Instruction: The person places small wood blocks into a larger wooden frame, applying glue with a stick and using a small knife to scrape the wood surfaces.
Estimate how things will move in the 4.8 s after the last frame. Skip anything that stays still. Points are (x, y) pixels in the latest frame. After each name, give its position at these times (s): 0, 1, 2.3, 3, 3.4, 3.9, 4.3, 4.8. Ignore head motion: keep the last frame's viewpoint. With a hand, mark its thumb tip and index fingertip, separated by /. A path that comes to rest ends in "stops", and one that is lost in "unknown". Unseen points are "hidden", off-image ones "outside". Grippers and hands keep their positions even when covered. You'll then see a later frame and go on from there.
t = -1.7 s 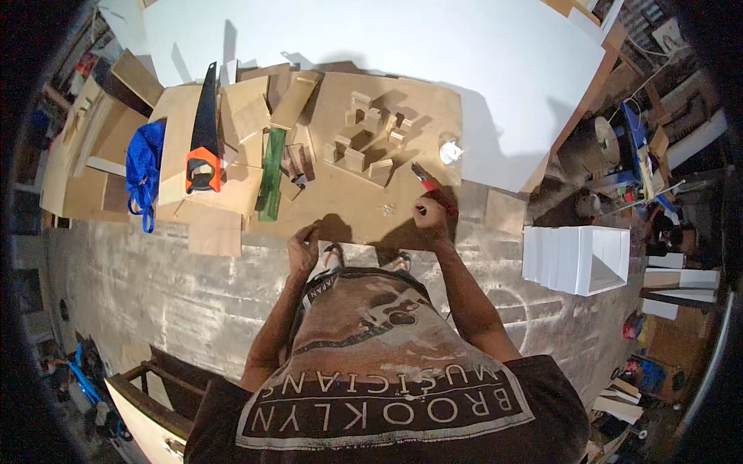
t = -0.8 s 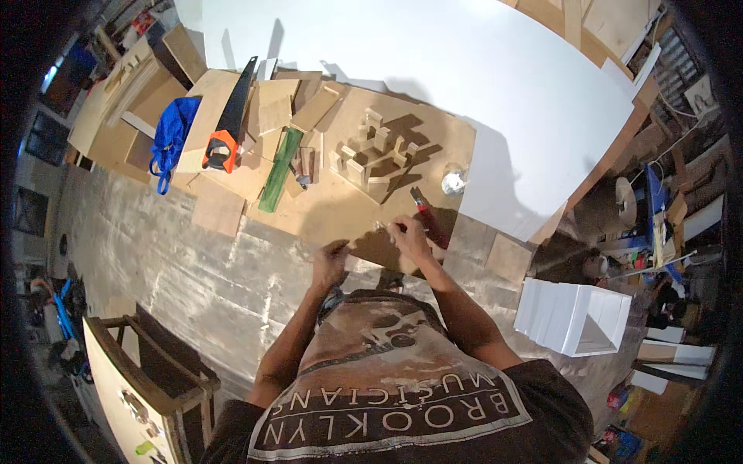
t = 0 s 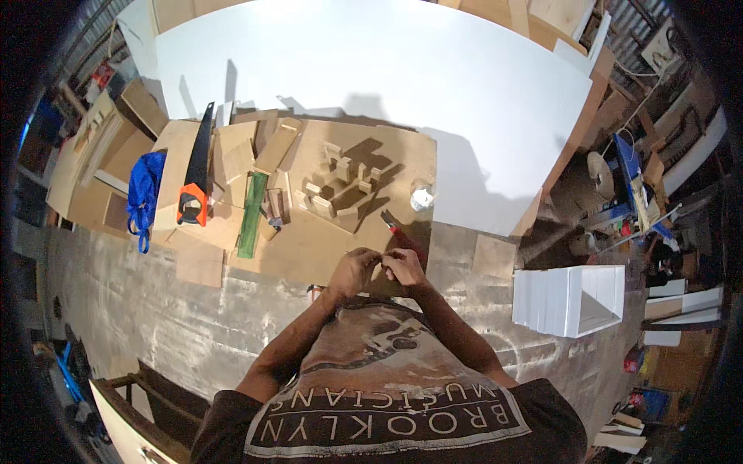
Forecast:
thin glue applicator stick: (427, 194) (437, 196) (384, 232) (381, 233) (429, 198) (425, 201) stops
tiny wood piece: (381, 258) (343, 258) (361, 233) (358, 234) (352, 236) (323, 226) (315, 195) (311, 190)
left hand: (374, 262)/(378, 257) (342, 264)/(340, 259) (356, 239)/(359, 232) (355, 243)/(357, 237) (348, 242)/(352, 238) (324, 233)/(322, 222) (311, 204)/(303, 177) (305, 199)/(304, 174)
right hand: (381, 256)/(382, 261) (438, 196)/(438, 188) (402, 239)/(401, 231) (398, 238)/(397, 230) (439, 197)/(439, 196) (392, 201)/(392, 194) (321, 199)/(321, 192) (312, 196)/(316, 193)

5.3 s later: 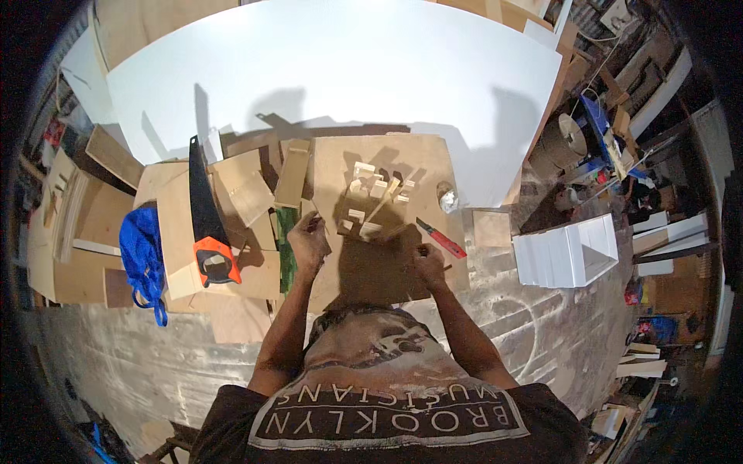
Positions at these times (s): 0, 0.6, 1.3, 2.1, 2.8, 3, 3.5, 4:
wooden model frame with upright blocks: (374, 202) (369, 199) (379, 187) stops
tiny wood piece: hidden hidden (403, 221) (340, 228) (357, 174) (356, 180) (351, 180) (350, 179)
left hand: (324, 220)/(320, 212) (337, 222)/(332, 218) (348, 223)/(337, 205) (332, 233)/(335, 218) (331, 171)/(332, 167) (345, 169)/(346, 166) stops
right hand: (415, 250)/(420, 246) (404, 234)/(403, 228) (404, 221)/(404, 218) (347, 231)/(347, 233) (359, 174)/(363, 172) stops

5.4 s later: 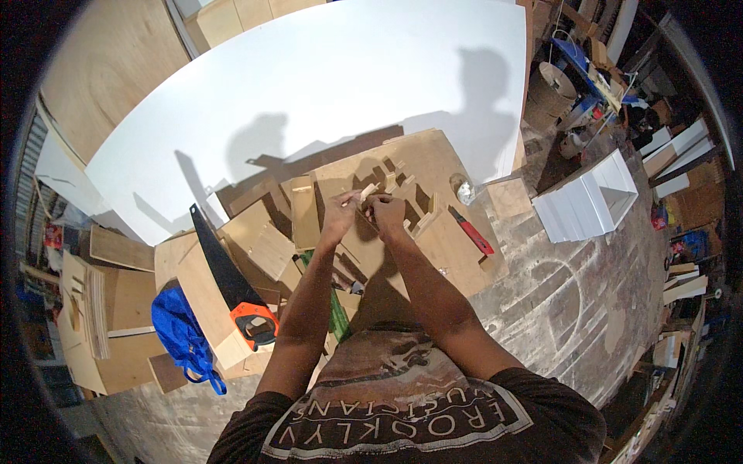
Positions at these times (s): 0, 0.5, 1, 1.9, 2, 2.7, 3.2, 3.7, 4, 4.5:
left hand: (358, 195)/(360, 193) (358, 195)/(358, 192) (355, 194)/(356, 195) (340, 224)/(338, 223) (350, 238)/(351, 241) (389, 286)/(381, 283) (361, 230)/(345, 213) (368, 218)/(353, 199) stops
right hand: (370, 199)/(367, 201) (369, 199)/(366, 203) (379, 194)/(375, 202) (468, 244)/(465, 242) (469, 248)/(468, 244) (444, 197)/(441, 188) (378, 192)/(363, 174) (365, 197)/(354, 183) stops

